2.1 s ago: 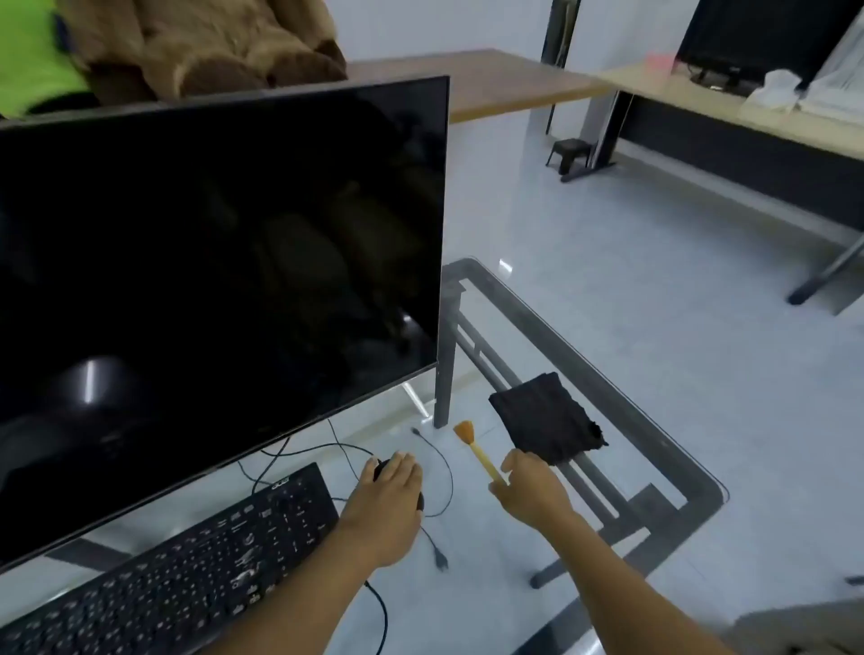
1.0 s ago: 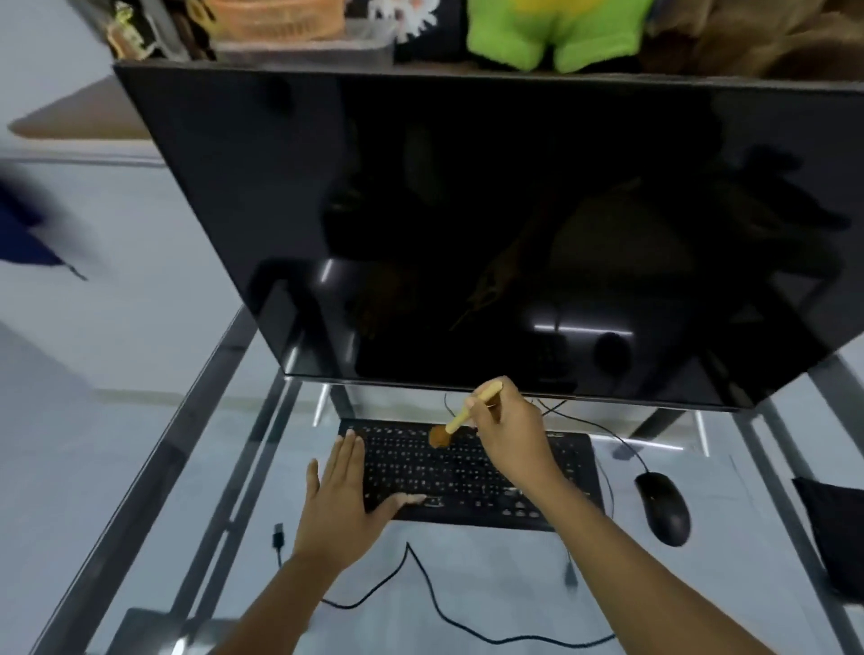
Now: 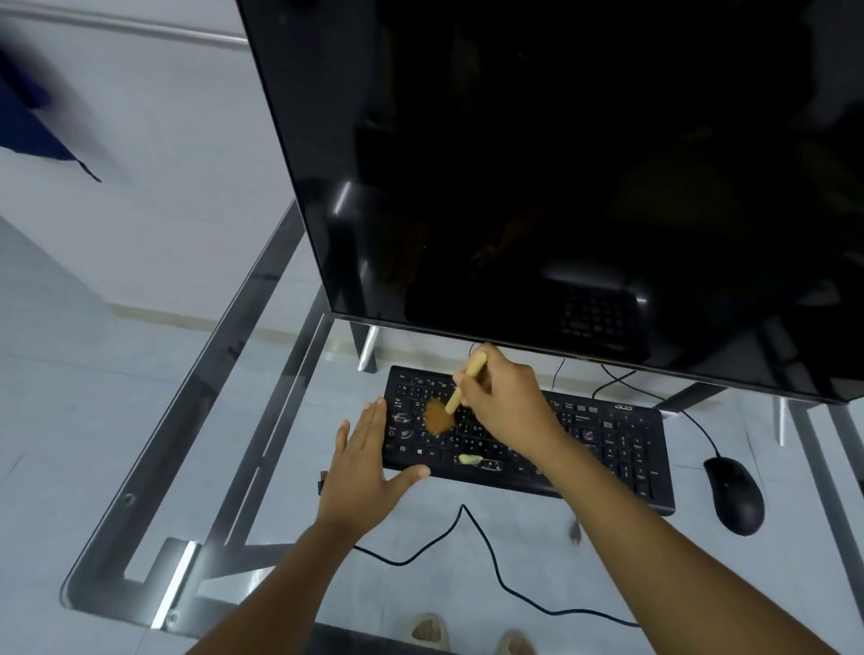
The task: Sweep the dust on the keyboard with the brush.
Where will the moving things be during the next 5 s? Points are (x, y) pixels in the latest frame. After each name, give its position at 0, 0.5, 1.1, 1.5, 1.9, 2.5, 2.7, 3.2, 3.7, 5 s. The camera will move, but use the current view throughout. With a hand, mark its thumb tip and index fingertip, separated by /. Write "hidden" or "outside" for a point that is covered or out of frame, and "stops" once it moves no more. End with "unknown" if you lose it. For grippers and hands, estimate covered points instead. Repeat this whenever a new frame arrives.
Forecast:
small yellow-handled brush: (456, 396) (434, 369) (432, 364) (439, 385) (458, 398) (463, 381) (464, 377) (478, 373) (505, 367) (549, 411)
left hand: (430, 463)/(384, 396) (430, 460)/(383, 395) (430, 461)/(383, 397) (430, 462)/(383, 399) (429, 465)/(384, 401) (443, 467)/(385, 397) (450, 465)/(384, 398) (449, 465)/(384, 399) (448, 464)/(383, 398) (499, 476)/(464, 407)
right hand: (461, 371)/(469, 375) (436, 350)/(437, 354) (430, 353)/(432, 357) (443, 361)/(445, 367) (460, 374)/(464, 386) (465, 369)/(466, 374) (462, 368)/(462, 373) (478, 359)/(478, 365) (506, 358)/(508, 354) (553, 396)/(552, 398)

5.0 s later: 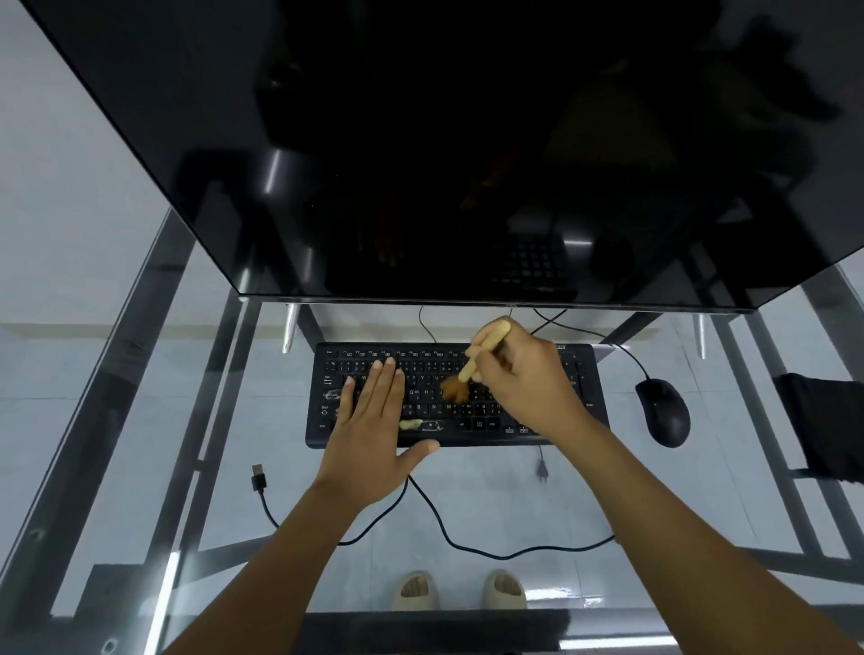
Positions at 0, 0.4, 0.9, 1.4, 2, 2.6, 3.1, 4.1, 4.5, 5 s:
small yellow-handled brush: (474, 363) (497, 351) (525, 341) (541, 343) (608, 356) (612, 383) (609, 341) (477, 349) (455, 345) (399, 345)
left hand: (437, 436)/(396, 374) (468, 420)/(435, 362) (496, 423)/(457, 355) (511, 433)/(466, 355) (535, 435)/(488, 354) (546, 424)/(497, 355) (538, 423)/(494, 361) (384, 430)/(320, 384) (385, 435)/(310, 383) (382, 437)/(305, 383)
right hand: (476, 347)/(475, 350) (497, 333)/(499, 338) (527, 327)/(527, 333) (546, 326)/(544, 331) (619, 341)/(616, 346) (625, 357)/(624, 364) (620, 322)/(620, 332) (472, 333)/(475, 342) (448, 332)/(453, 340) (394, 338)/(396, 347)

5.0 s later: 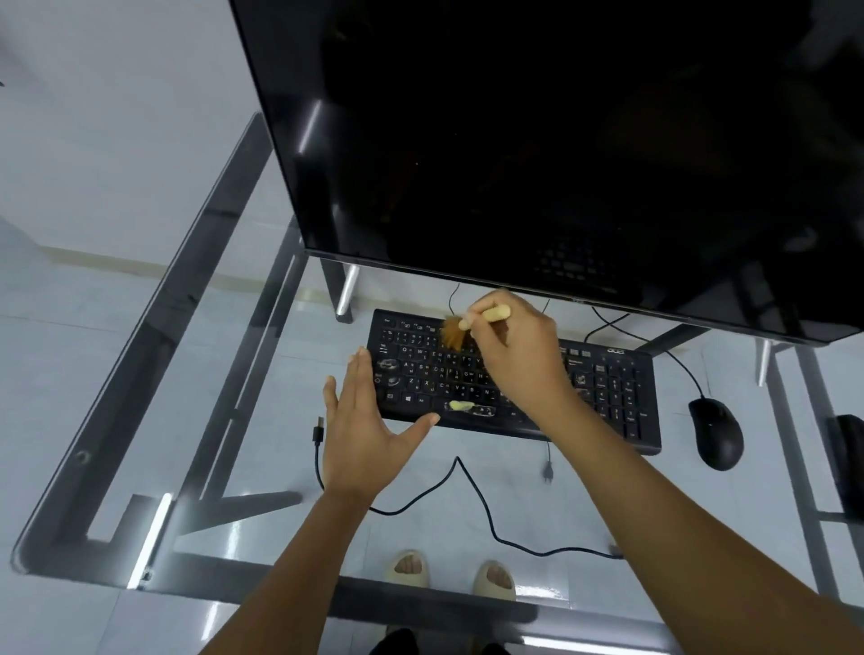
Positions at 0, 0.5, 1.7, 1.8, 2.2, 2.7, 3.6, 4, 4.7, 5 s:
small yellow-handled brush: (474, 321) (440, 354) (468, 303) (451, 346) (442, 365) (505, 335) (547, 357) (558, 367) (490, 355) (473, 330)
right hand: (469, 314)/(470, 324) (429, 323)/(440, 339) (469, 282)/(469, 291) (447, 310)/(454, 321) (435, 332)/(441, 346) (505, 319)/(504, 329) (557, 326)/(556, 336) (558, 353)/(557, 357) (493, 334)/(491, 338) (474, 317)/(474, 322)

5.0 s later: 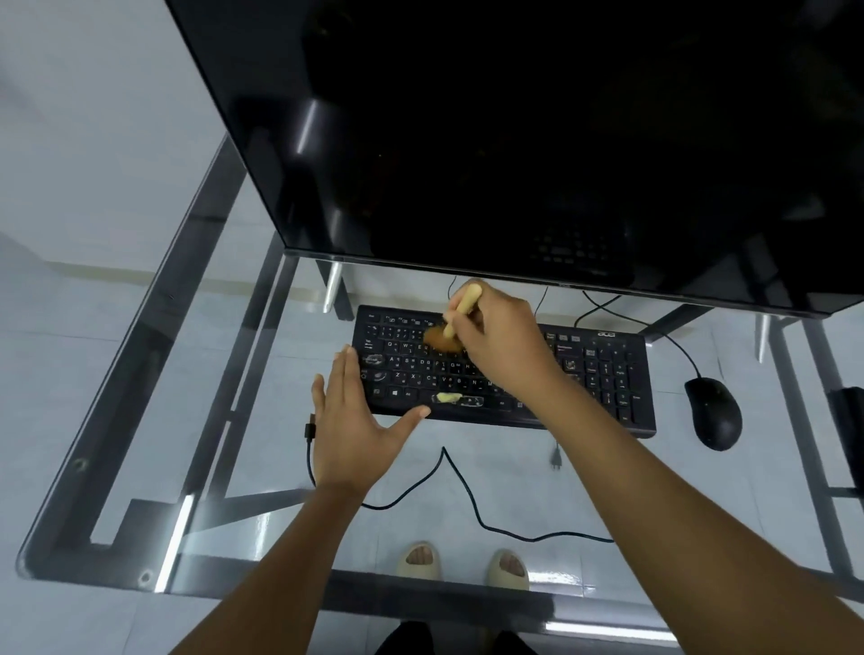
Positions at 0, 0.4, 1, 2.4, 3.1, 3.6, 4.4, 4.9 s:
small yellow-handled brush: (454, 321) (468, 311) (540, 364) (667, 375) (672, 339) (630, 317) (537, 332) (507, 306)
left hand: (425, 404)/(347, 346) (416, 401)/(341, 346) (516, 401)/(480, 329) (582, 420)/(542, 336) (576, 420)/(542, 335) (524, 396)/(478, 330) (425, 412)/(350, 354) (411, 403)/(344, 357)
right hand: (454, 308)/(454, 313) (471, 300)/(470, 303) (539, 338)/(538, 345) (675, 359)/(667, 366) (679, 324)/(674, 331) (628, 309)/(621, 316) (534, 330)/(527, 334) (508, 304)/(497, 306)

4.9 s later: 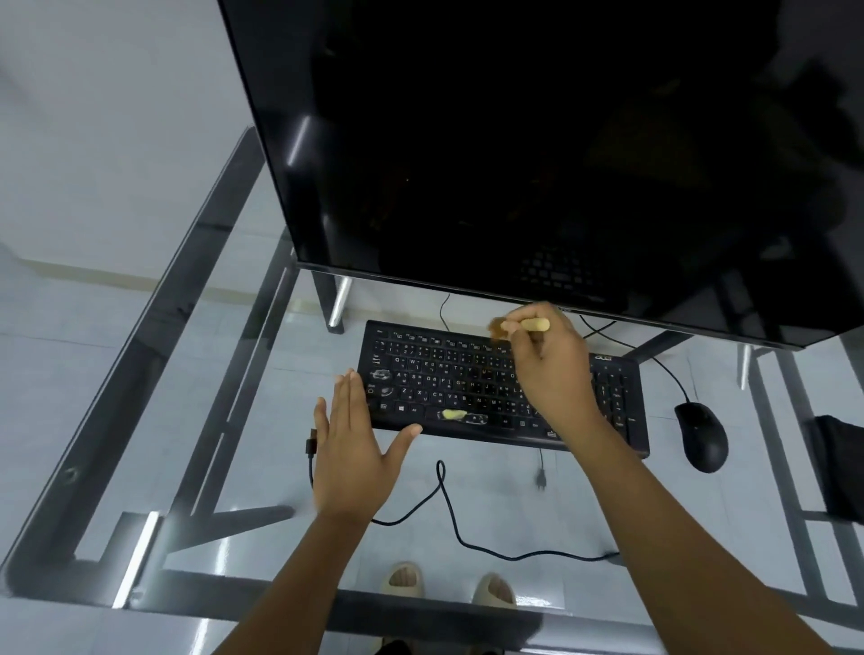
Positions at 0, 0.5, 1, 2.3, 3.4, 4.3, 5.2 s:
small yellow-handled brush: (516, 327) (456, 319) (406, 318) (429, 355) (412, 328) (426, 389) (569, 354)
left hand: (418, 419)/(352, 370) (412, 418)/(345, 371) (412, 418)/(349, 373) (406, 414)/(352, 374) (405, 416)/(349, 375) (409, 418)/(349, 376) (517, 427)/(464, 351)
right hand: (517, 325)/(507, 327) (460, 306)/(459, 312) (411, 312)/(407, 317) (442, 338)/(436, 339) (421, 314)/(418, 317) (422, 369)/(422, 374) (555, 347)/(549, 352)

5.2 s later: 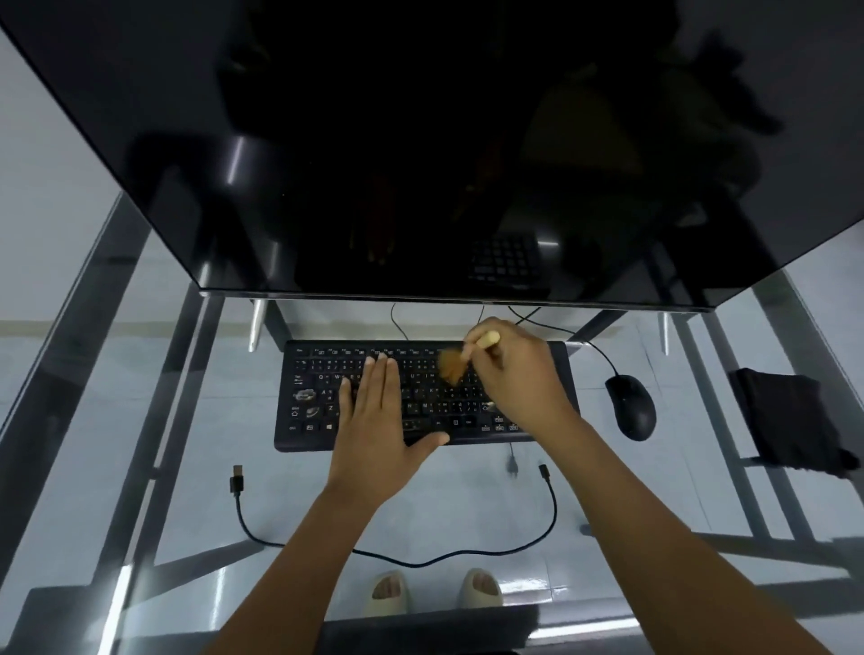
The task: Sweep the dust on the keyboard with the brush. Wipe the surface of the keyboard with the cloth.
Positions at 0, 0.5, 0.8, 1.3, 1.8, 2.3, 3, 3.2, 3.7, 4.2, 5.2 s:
small yellow-handled brush: (468, 352) (496, 358) (568, 336) (637, 367) (690, 397) (778, 416) (712, 416) stops
black cleaning cloth: (791, 420) (791, 420) (791, 420) (791, 420) (791, 420) (791, 420) (787, 422) (703, 386) (515, 386) (487, 390) (407, 384)
left hand: (447, 428)/(390, 359) (466, 425)/(411, 362) (484, 431)/(429, 369) (520, 423)/(461, 360) (585, 391)/(535, 344) (711, 398)/(683, 349) (630, 387)/(591, 342) (516, 379)/(483, 336) (353, 423)/(300, 335) (327, 445)/(294, 337) (324, 442)/(283, 331)
right hand: (473, 343)/(466, 350) (484, 340)/(491, 348) (548, 336)/(542, 339) (600, 362)/(597, 364) (656, 419)/(655, 414) (722, 433)/(730, 434) (800, 391)/(785, 375) (728, 361)/(722, 336) (463, 379)/(468, 352) (438, 383)/(436, 353) (341, 371)/(345, 341)

